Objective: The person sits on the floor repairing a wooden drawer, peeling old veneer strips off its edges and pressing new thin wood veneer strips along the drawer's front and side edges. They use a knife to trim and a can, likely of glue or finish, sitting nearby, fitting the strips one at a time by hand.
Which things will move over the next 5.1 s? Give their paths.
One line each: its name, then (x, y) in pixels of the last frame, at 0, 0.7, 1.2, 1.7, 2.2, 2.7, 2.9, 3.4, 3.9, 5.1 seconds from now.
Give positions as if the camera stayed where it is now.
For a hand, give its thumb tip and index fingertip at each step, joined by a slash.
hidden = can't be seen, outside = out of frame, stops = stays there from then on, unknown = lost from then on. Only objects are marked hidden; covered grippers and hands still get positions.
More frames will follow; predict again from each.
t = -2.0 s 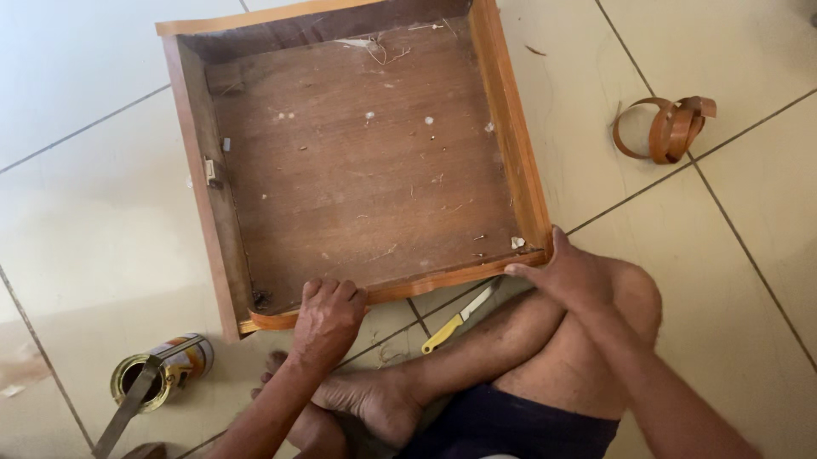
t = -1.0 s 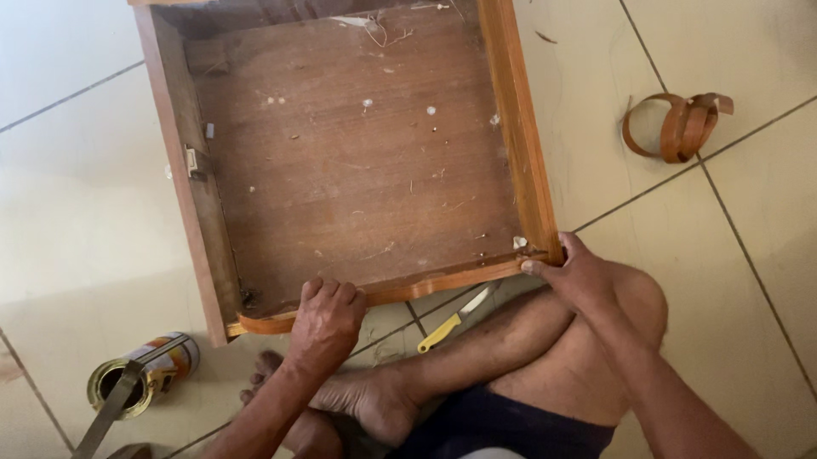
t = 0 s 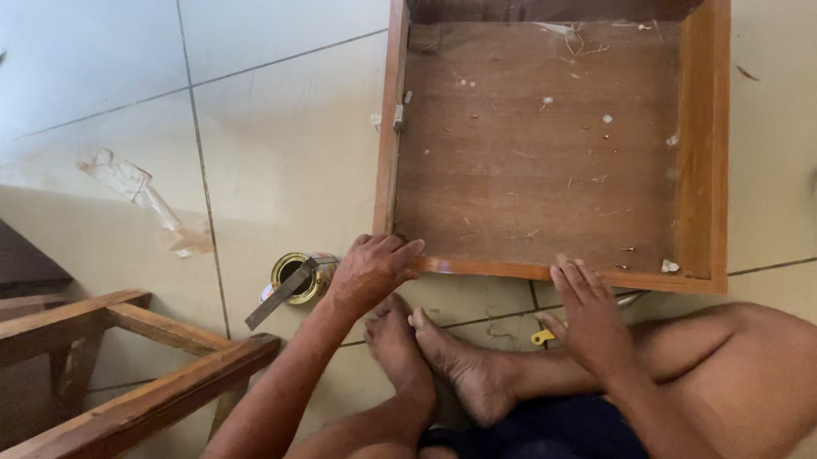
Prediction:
orange-brown veneer strip: (549, 272) (549, 272) (550, 273) (556, 273) (556, 272) (558, 272) (540, 273) (507, 268) (533, 261) (510, 257)
left hand: (413, 277)/(418, 245) (420, 283)/(416, 258) (408, 277)/(406, 257) (404, 276)/(405, 255) (404, 273)/(405, 250) (388, 283)/(380, 240) (376, 281)/(354, 252) (392, 295)/(373, 270) (373, 317)/(372, 309) (403, 267)/(393, 255)
right hand: (543, 315)/(557, 265) (541, 317)/(566, 267) (540, 317)/(562, 269) (523, 286)/(531, 263) (521, 285)/(529, 263) (495, 288)/(507, 246) (445, 290)/(440, 256) (409, 282)/(396, 260) (395, 278)/(385, 264) (492, 303)/(500, 275)

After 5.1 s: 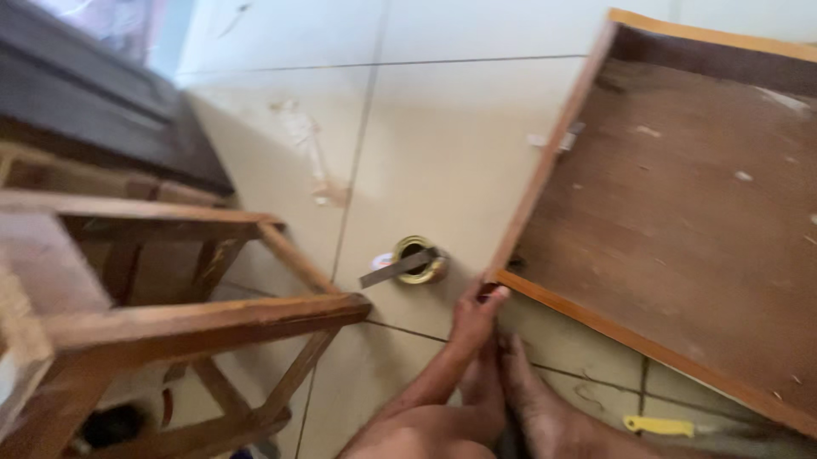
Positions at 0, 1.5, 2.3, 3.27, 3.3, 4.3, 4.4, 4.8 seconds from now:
orange-brown veneer strip: (657, 349) (657, 349) (657, 349) (651, 298) (650, 298) (658, 305) stops
yellow-handled knife: (689, 428) (689, 428) (609, 390) (495, 247) (495, 249) (506, 254) (504, 254) (504, 262)
left hand: (502, 291)/(494, 275) (455, 286)/(448, 272) (552, 371)/(560, 343) (477, 289)/(484, 258) (478, 290)/(484, 259) (491, 293)/(499, 258) (495, 286)/(504, 251) (488, 303)/(497, 264)
right hand: (578, 362)/(597, 337) (803, 400)/outside (627, 405)/(627, 390) (516, 252)/(525, 238) stops

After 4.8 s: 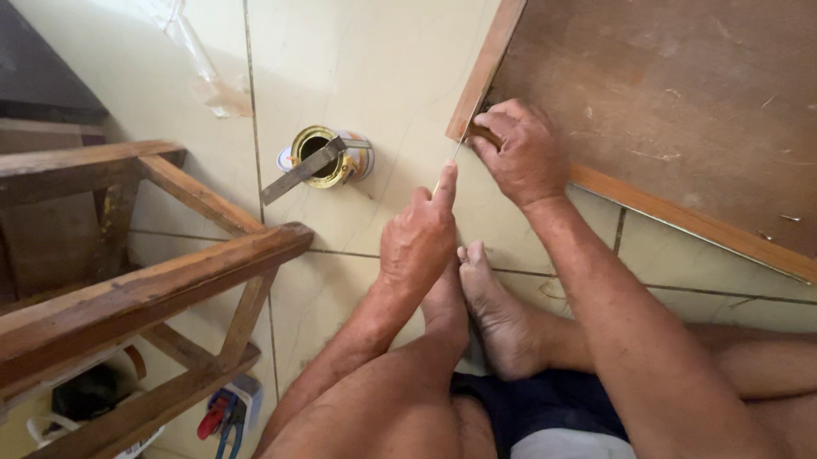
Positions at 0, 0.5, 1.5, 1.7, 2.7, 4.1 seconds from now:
orange-brown veneer strip: (654, 205) (658, 211) (675, 216) (674, 219) (708, 227) (715, 236)
yellow-handled knife: (451, 166) (448, 172) hidden hidden (444, 208) (444, 208)
left hand: (442, 212)/(448, 163) (447, 210)/(453, 162) (445, 203)/(454, 158) (445, 199)/(454, 152) (420, 232)/(413, 221) (414, 184)/(406, 159)

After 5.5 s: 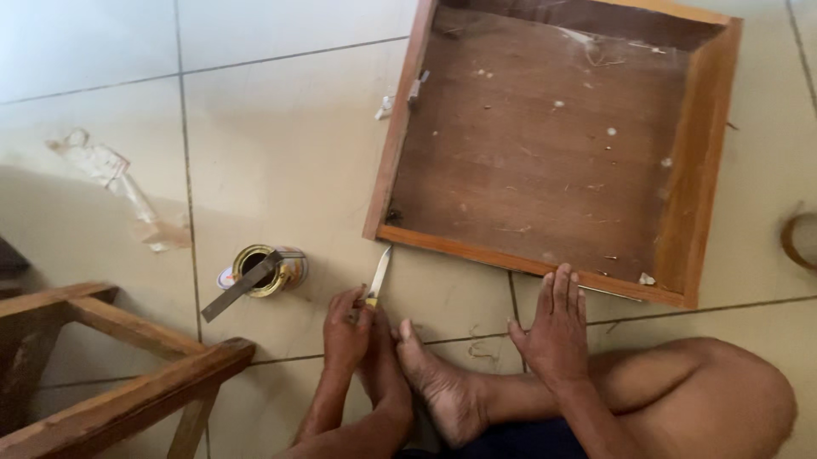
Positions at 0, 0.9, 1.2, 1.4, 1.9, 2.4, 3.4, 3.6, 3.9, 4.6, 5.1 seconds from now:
wooden drawer: (549, 147) (549, 147) (549, 147) (549, 147) (543, 146) (599, 149) (581, 180) (541, 174) (505, 159) (541, 118) (541, 118)
orange-brown veneer strip: (530, 266) (586, 262) stops
light orange veneer strip: (664, 8) (664, 8) (664, 8) (664, 8) (664, 8) (664, 8) (664, 8) (664, 8) (664, 8) (664, 8) (360, 154)
left hand: (364, 308)/(360, 289) (360, 310)/(354, 293) (364, 310)/(359, 292) (362, 310)/(356, 293) (379, 227)/(355, 207) (464, 306)/(446, 266) (400, 282)/(399, 271) (405, 277)/(403, 267) (415, 289)/(411, 277) (415, 323)/(411, 315) (405, 315)/(397, 295)
right hand: (514, 320)/(550, 273) (530, 288)/(544, 250) (639, 262)/(693, 233) (642, 240)/(698, 212) (531, 282)/(551, 231) (621, 285)/(610, 260) (463, 281)/(474, 236) (451, 288)/(451, 245) (497, 286)/(481, 257) (567, 240)/(563, 202) (452, 258)/(467, 225)

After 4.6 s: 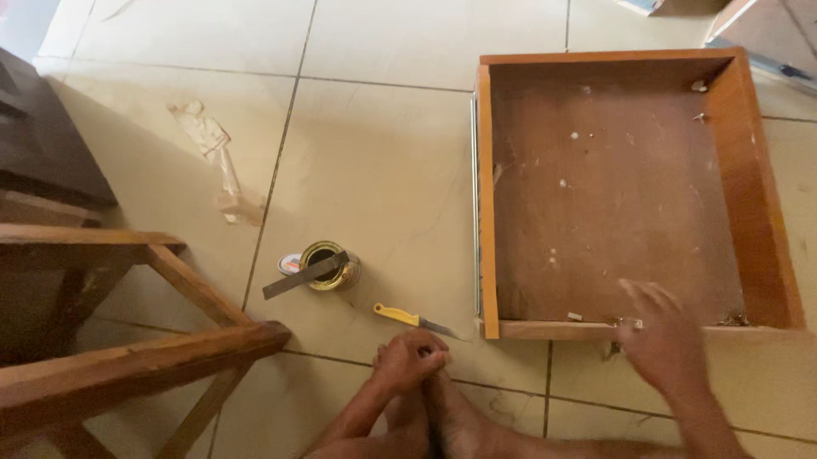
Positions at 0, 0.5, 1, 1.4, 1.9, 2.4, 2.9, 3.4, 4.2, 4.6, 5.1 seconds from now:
wooden drawer: (625, 198) (625, 198) (625, 198) (625, 198) (625, 198) (617, 204) (591, 247) (614, 216) (583, 215) stops
light orange veneer strip: (486, 201) (491, 198) (566, 225) (574, 239) (563, 271) stops
tiny veneer offcut: hidden hidden hidden hidden hidden hidden hidden hidden (477, 348) (489, 331) (489, 331)
left hand: (445, 361)/(441, 352) (436, 351)/(432, 328) (429, 352)/(429, 330) (427, 351)/(426, 333) (431, 330)/(428, 329) (394, 339)/(389, 326) (365, 364)/(357, 360) (440, 357)/(441, 349) (432, 356)/(440, 336) (314, 311)/(310, 302) (280, 283)/(280, 283)
right hand: (617, 322)/(620, 283) (498, 307)/(518, 279) (592, 343)/(609, 325) (603, 343)/(622, 324) (506, 363)/(531, 326) (468, 333)/(497, 298) (438, 349)/(402, 347) (548, 327)/(565, 301) (482, 366)/(483, 350) (522, 385)/(530, 385) (514, 402)/(517, 400)

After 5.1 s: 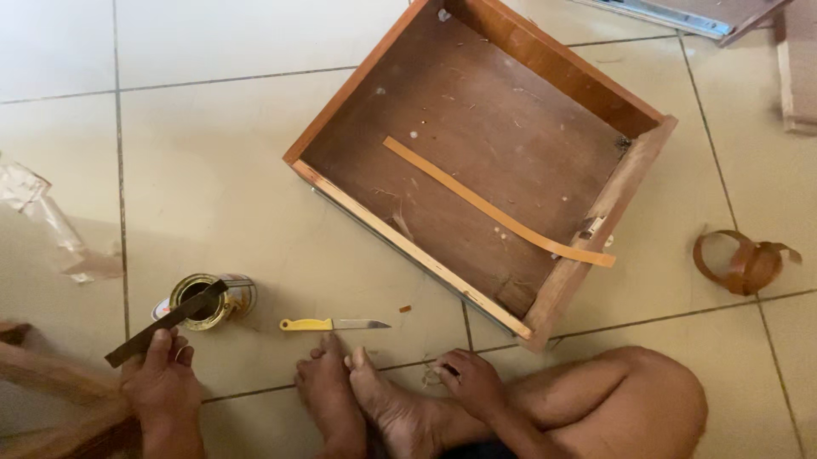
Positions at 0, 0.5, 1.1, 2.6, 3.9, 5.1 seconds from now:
short flat glue spreader strip: (166, 324) (131, 319) (135, 314) (88, 308) (254, 189) (315, 233)
left hand: (156, 332)/(157, 332) (196, 314)/(194, 319) (168, 307)/(158, 301) (117, 304)/(115, 298) (270, 192)/(262, 183) (324, 243)/(319, 233)
right hand: (439, 368)/(442, 365) (446, 368)/(447, 361) (449, 362)/(451, 354) (440, 363)/(442, 354) (367, 358)/(357, 360) (367, 358)/(357, 363)

